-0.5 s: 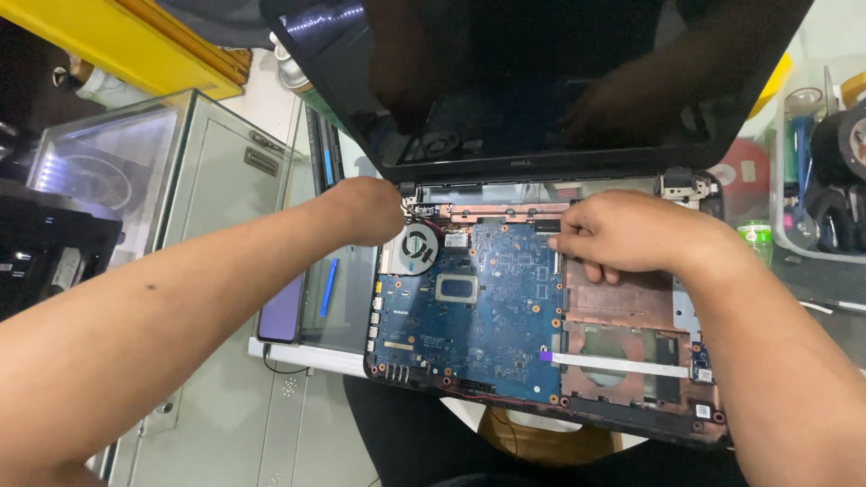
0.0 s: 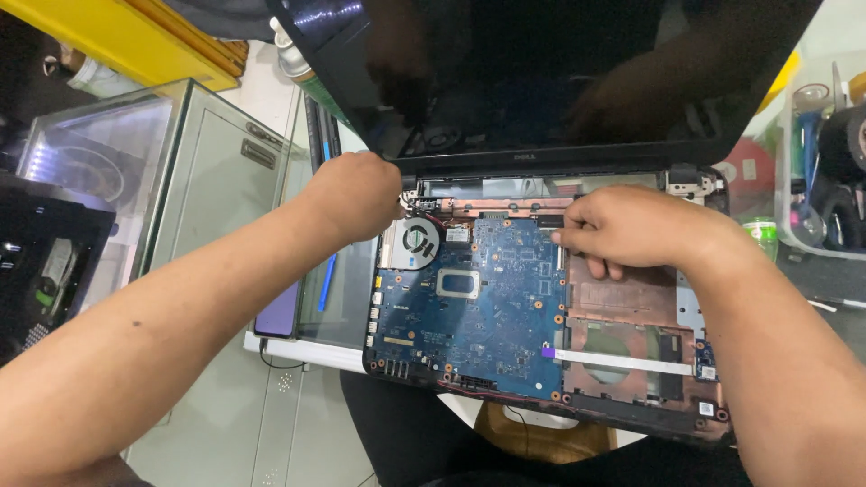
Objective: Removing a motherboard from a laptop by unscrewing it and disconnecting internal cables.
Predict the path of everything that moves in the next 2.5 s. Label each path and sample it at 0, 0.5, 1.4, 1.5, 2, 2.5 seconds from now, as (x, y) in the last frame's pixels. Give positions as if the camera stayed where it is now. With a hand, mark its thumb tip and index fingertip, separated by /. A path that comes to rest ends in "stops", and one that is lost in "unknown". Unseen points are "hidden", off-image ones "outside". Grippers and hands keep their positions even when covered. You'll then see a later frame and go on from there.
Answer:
left hand: (389, 202)/(376, 202) (380, 210)/(376, 220) (372, 205)/(373, 202) (371, 203)/(370, 201) (353, 193)/(378, 199) (356, 196)/(381, 201)

